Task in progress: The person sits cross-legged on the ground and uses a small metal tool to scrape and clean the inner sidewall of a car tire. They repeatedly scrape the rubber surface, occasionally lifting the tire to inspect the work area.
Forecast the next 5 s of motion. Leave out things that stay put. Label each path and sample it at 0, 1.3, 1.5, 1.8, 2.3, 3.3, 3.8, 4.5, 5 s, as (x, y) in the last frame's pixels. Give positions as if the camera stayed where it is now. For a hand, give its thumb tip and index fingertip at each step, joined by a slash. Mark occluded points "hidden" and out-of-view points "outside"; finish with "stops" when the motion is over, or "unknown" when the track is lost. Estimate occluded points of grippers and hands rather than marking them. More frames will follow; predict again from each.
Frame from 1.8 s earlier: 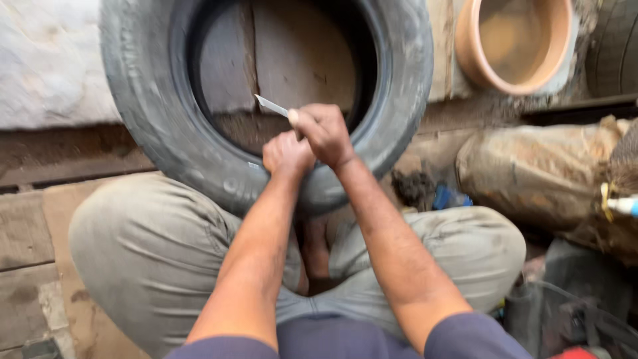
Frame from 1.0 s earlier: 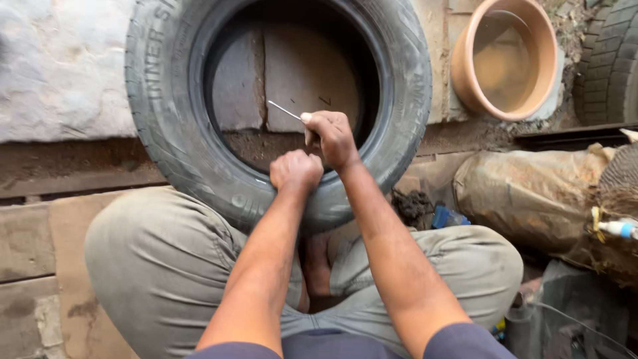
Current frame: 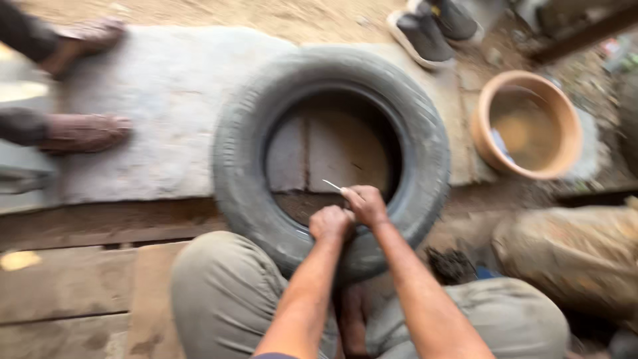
black car tire: (332, 160) (336, 164) (330, 162) (332, 167) (328, 170) (335, 160) (375, 109) (402, 147) (409, 195)
small metal blade tool: (336, 187) hidden hidden (364, 191) (420, 177) (452, 181) (477, 169) (444, 159) hidden
left hand: (347, 214)/(340, 220) (343, 208)/(336, 217) (343, 205)/(336, 214) (350, 206)/(342, 212) (269, 166)/(272, 167) (218, 207)/(234, 208) (325, 45)/(302, 94) (347, 224)/(310, 152) (235, 229)/(222, 175)
right hand: (346, 194)/(348, 204) (348, 205)/(358, 214) (348, 203)/(357, 214) (358, 201)/(362, 203) (424, 188)/(422, 181) (452, 188)/(455, 189) (477, 176)/(477, 180) (444, 166)/(436, 166) (456, 165)/(441, 151)

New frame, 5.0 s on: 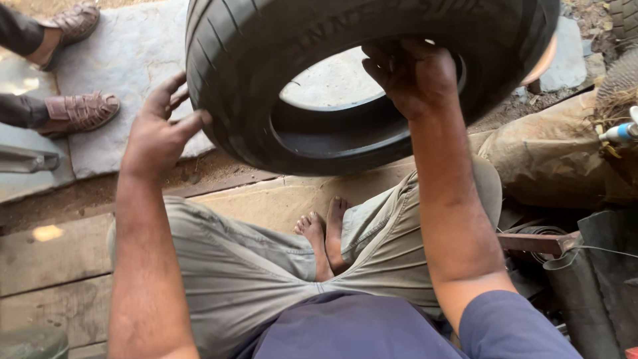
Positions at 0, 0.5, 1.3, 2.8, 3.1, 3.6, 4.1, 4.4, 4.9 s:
black car tire: (364, 70) (369, 70) (322, 66) (259, 61) (260, 57) (262, 56) (263, 60) (253, 61) (253, 58)
small metal blade tool: hidden hidden (343, 130) (308, 111) (309, 111) (312, 109) (315, 104) (309, 108) (314, 115)
left hand: (208, 116)/(190, 71) (292, 139)/(280, 123) (274, 148)/(248, 132) (293, 143)/(269, 151) (291, 144)/(269, 148) (287, 139)/(267, 146) (288, 138)/(271, 148) (287, 142)/(266, 147) (286, 152)/(263, 158)
right hand: (407, 37)/(391, 26) (385, 43)/(367, 29) (358, 131)/(356, 131) (305, 137)/(323, 126) (306, 137)/(322, 126) (300, 136)/(323, 126) (299, 130)/(322, 121) (302, 142)/(323, 126) (305, 148)/(324, 131)

